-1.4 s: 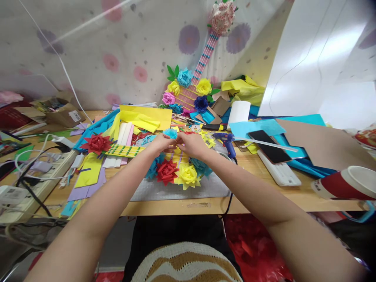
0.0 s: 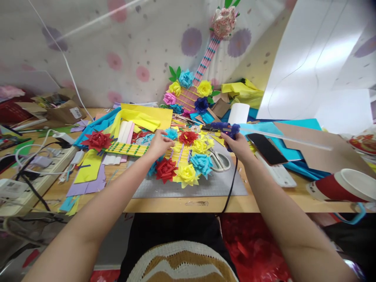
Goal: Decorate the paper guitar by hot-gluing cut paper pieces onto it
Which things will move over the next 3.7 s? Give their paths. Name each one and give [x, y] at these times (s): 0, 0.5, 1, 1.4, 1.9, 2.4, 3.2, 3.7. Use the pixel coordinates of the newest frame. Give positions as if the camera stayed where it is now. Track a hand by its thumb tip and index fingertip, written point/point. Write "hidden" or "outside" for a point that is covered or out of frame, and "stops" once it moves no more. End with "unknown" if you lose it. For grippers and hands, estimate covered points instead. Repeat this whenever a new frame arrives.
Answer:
blue hot glue gun: [226, 128] [203, 139] [201, 139] [201, 137] [202, 137] [228, 135] [223, 139] [222, 139]
left hand: [174, 144]/[167, 135] [176, 145]/[168, 136] [177, 146]/[169, 137] [177, 146]/[170, 137] [179, 143]/[170, 136] [175, 136]/[167, 131] [168, 142]/[167, 127] [165, 141]/[173, 119]
right hand: [219, 135]/[221, 140] [198, 144]/[203, 149] [196, 144]/[199, 145] [196, 144]/[199, 145] [197, 144]/[199, 144] [222, 139]/[225, 140] [218, 154]/[226, 152] [170, 143]/[170, 133]

